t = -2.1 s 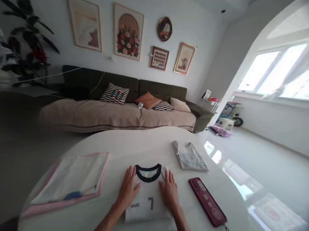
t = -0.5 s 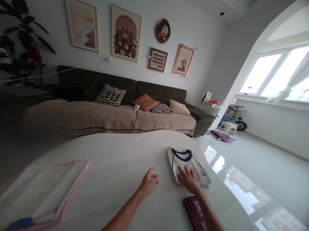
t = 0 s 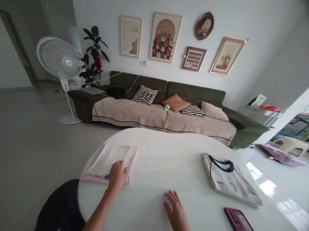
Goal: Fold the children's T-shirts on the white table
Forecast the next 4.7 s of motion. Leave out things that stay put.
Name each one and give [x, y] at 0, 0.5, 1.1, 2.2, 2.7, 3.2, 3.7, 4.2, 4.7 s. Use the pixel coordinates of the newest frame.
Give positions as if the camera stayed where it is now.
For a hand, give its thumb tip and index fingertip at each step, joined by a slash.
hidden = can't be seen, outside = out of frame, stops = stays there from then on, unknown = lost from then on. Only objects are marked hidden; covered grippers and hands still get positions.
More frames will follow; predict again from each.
white T-shirt with cartoon print: [112, 160] [117, 154] [143, 183] [146, 189] [163, 205] [167, 206] [200, 159] [195, 154] [182, 189]
left hand: [126, 167]/[127, 162] [126, 156]/[127, 156] [138, 213]/[145, 210] [131, 194]/[134, 183] [121, 178]/[125, 171] [154, 195]/[160, 178] [198, 141]/[204, 140] [187, 119]/[180, 117] [166, 129]/[164, 128]
right hand: [166, 203]/[165, 195] [166, 208]/[164, 197] [157, 203]/[157, 197] [162, 194]/[164, 195] [188, 223]/[192, 229] [191, 195]/[186, 190] [245, 131]/[234, 123] [280, 136]/[293, 142] [261, 154]/[263, 169]

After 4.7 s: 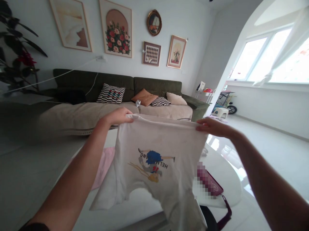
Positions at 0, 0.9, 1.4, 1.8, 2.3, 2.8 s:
white T-shirt with cartoon print: [155, 164] [154, 169] [153, 170] [152, 168] [151, 166] [149, 164]
left hand: [134, 122]/[132, 122] [140, 172]/[143, 171] [145, 176]/[144, 166] [147, 168]/[145, 159] stops
right hand: [194, 121]/[197, 130] [177, 177]/[174, 174] [160, 177]/[162, 167] [172, 148]/[170, 148] [176, 141]/[176, 139] [153, 149]/[157, 144]

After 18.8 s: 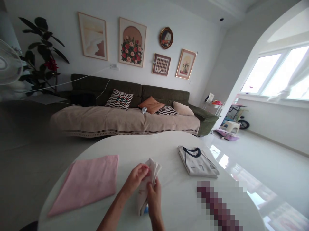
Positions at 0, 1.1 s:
white T-shirt with cartoon print: [148, 185] [157, 196]
left hand: [146, 170]/[147, 170] [140, 195]/[140, 188]
right hand: [150, 183]/[151, 172] [173, 201]/[174, 195]

